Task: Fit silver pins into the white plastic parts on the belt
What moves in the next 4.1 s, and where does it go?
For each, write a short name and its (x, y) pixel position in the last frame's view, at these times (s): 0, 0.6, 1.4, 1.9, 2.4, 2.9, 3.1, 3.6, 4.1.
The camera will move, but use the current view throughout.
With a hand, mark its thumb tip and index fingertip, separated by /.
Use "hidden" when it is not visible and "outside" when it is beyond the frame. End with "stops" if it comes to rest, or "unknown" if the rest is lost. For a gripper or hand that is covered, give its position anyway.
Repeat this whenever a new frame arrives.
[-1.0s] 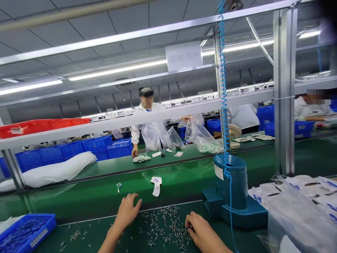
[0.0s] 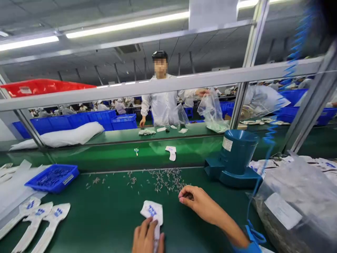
right hand: (181, 196)/(180, 199) (186, 232)/(183, 239) (184, 228)/(183, 234) (185, 229)/(179, 224) (186, 199)/(182, 197) (184, 197)/(184, 200) (183, 198)/(179, 198) (175, 221)/(174, 218) (182, 224)/(182, 231)

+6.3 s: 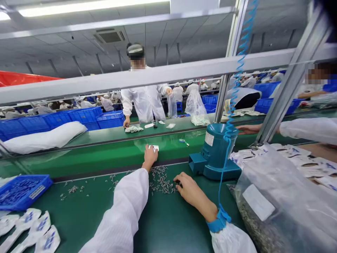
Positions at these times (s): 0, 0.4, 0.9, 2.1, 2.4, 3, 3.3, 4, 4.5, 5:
white plastic part with blue print: (158, 176) (160, 159) stops
white plastic part with blue print: (48, 242) (48, 242) (81, 252) (126, 242) (129, 241) (126, 243) (128, 243) (129, 244) (129, 243) (130, 240)
right hand: (180, 184)/(175, 182) (182, 184)/(176, 181) (176, 190)/(173, 185) (150, 241)/(147, 241) (154, 234)/(154, 233) (181, 201)/(181, 199) (184, 212)/(182, 204) (157, 250)/outside (151, 241)/(153, 249) (152, 241)/(154, 240)

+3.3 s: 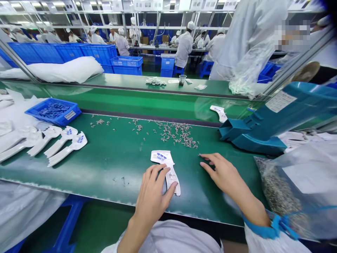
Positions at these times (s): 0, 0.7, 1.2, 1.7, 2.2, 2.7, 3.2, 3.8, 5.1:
white plastic part with blue print: (169, 169) (171, 171) (168, 170) (168, 168) (167, 168) (163, 161) (232, 106) stops
white plastic part with blue print: (71, 148) (71, 148) (71, 148) (71, 148) (71, 148) (71, 148) (71, 148) (75, 145) (156, 189)
white plastic part with blue print: (63, 140) (63, 140) (63, 140) (63, 140) (63, 140) (63, 140) (63, 140) (59, 140) (144, 161)
left hand: (172, 183)/(172, 171) (174, 184)/(174, 173) (174, 184)/(173, 171) (173, 184)/(173, 172) (173, 184)/(172, 171) (167, 180)/(168, 165) (163, 177)/(164, 165) (75, 141)/(60, 138) (148, 196)/(157, 185)
right hand: (203, 163)/(200, 157) (179, 179)/(177, 182) (173, 172)/(174, 178) (173, 173)/(174, 173) (171, 173)/(170, 175) (168, 168)/(167, 167) (189, 115)/(183, 114) (191, 130)/(186, 125) (203, 136)/(200, 136)

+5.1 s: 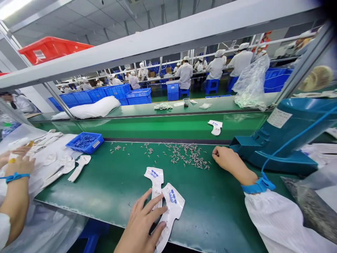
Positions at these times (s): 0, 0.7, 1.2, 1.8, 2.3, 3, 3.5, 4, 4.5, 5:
white plastic part with blue print: (169, 214) (193, 204) (192, 204) (191, 201) (192, 201) (190, 199) (188, 200) (182, 199) stops
left hand: (163, 223)/(171, 210) (193, 207)/(197, 208) (209, 230)/(198, 200) (207, 228)/(197, 200) (205, 226)/(197, 201) (192, 210)/(194, 203) (192, 211)/(194, 205) (190, 209)/(193, 207) (196, 216)/(198, 209) (199, 219)/(199, 209)
right hand: (216, 155)/(213, 156) (196, 202)/(189, 193) (203, 209)/(195, 204) (200, 207)/(194, 202) (212, 164)/(210, 163) (203, 199)/(199, 202) (201, 209)/(199, 214) (195, 201)/(188, 204) (203, 213)/(203, 217) (200, 210)/(204, 217)

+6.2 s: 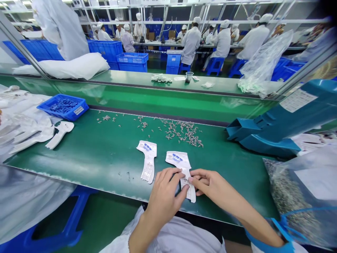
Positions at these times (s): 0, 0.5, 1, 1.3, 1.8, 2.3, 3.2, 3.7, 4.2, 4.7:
white plastic part with blue print: (185, 173) (183, 157) (224, 95) stops
white plastic part with blue print: (149, 159) (149, 159) (149, 159) (148, 158) (164, 158) (168, 160) stops
small silver pin: hidden hidden hidden hidden hidden hidden hidden (199, 143) (188, 147) (187, 146)
left hand: (186, 186)/(187, 178) (180, 183)/(182, 169) (177, 182)/(183, 175) (158, 179)/(164, 171) (163, 178)/(167, 166) (172, 176)/(170, 159) (172, 177)/(171, 160) (172, 177)/(170, 161) (171, 169)/(173, 157) (187, 145)/(189, 145)
right hand: (186, 179)/(185, 177) (188, 161)/(184, 164) (200, 118)/(196, 118) (202, 134)/(199, 133) (198, 145)/(196, 145) (174, 165)/(172, 169) (186, 152)/(183, 151) (202, 146)/(198, 145) (190, 148)/(190, 145) (187, 147)/(186, 144)

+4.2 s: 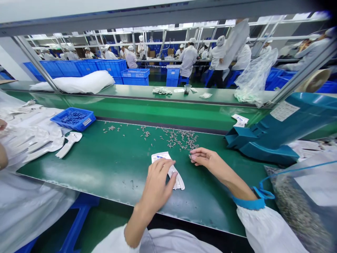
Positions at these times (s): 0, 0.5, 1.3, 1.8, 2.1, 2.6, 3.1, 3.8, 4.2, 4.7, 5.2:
small silver pin: (190, 155) (188, 154) (189, 150) (191, 150) (191, 150) (193, 150) (193, 150) (193, 152) (276, 104) (330, 89) hidden
left hand: (174, 176)/(176, 164) (189, 153)/(191, 153) (188, 148)/(189, 147) (190, 149)/(190, 147) (190, 148)/(190, 147) (188, 146)/(190, 147) (190, 151)/(193, 151) (191, 145)/(187, 159) (189, 144)/(187, 153) (172, 177)/(174, 176) (174, 187)/(178, 177)
right hand: (192, 156)/(192, 154) (188, 155)/(188, 152) (190, 152)/(188, 153) (193, 153)/(193, 152) (191, 154)/(192, 150) (193, 152)/(196, 149) (194, 151)/(199, 148) (194, 155)/(200, 155) (280, 108)/(296, 98) (324, 92)/(316, 95) (203, 150)/(200, 150)

